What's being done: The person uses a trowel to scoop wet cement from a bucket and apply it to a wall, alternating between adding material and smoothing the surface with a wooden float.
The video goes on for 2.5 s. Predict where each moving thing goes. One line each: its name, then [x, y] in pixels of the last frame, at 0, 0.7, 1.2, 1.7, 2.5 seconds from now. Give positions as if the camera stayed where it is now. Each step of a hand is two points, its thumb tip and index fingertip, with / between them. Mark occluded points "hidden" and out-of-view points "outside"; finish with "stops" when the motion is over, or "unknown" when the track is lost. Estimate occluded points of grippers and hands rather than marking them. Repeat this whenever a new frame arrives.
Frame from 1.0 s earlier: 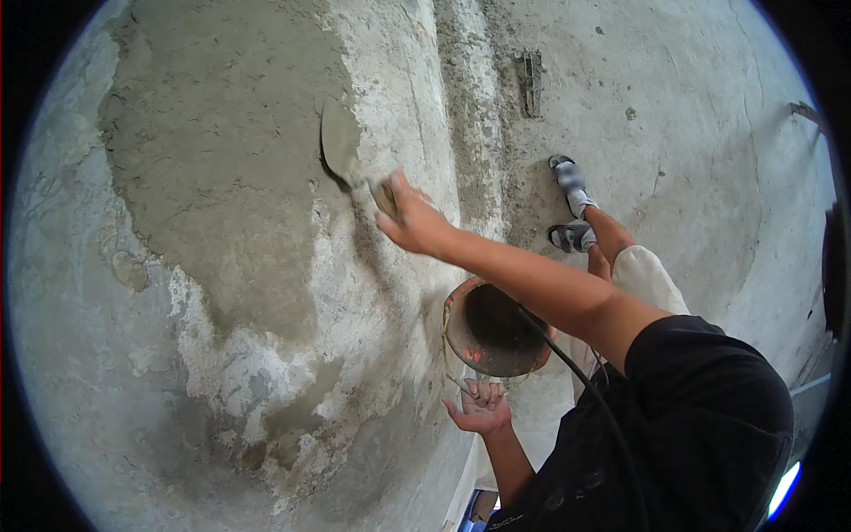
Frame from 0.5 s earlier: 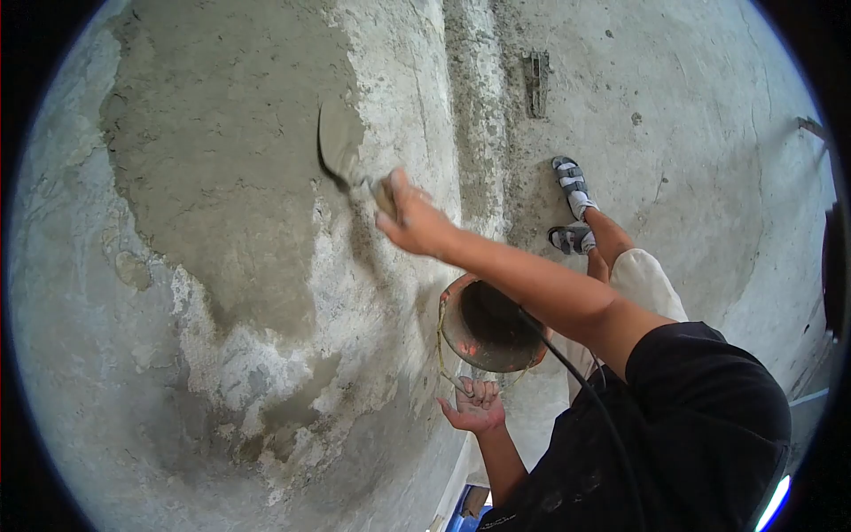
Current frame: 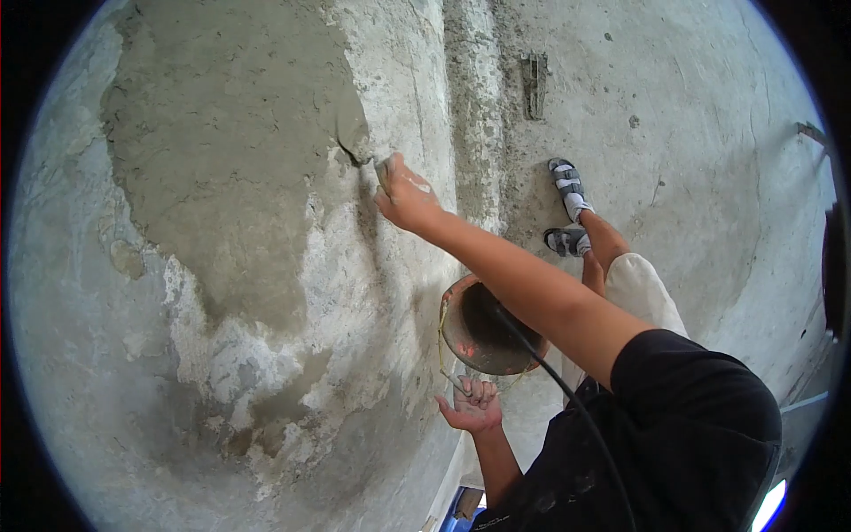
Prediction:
metal trowel with wooden handle: [358, 138] [772, 194] [813, 199] hidden [769, 272]
orange cement bucket: [492, 329] [461, 451] [534, 490] [803, 380] hidden
left hand: [431, 397]/[466, 392] [436, 471]/[469, 458] [538, 498]/[574, 481] unknown
right hand: [385, 194]/[394, 172] [754, 221]/[756, 208] [744, 245]/[743, 242] unknown

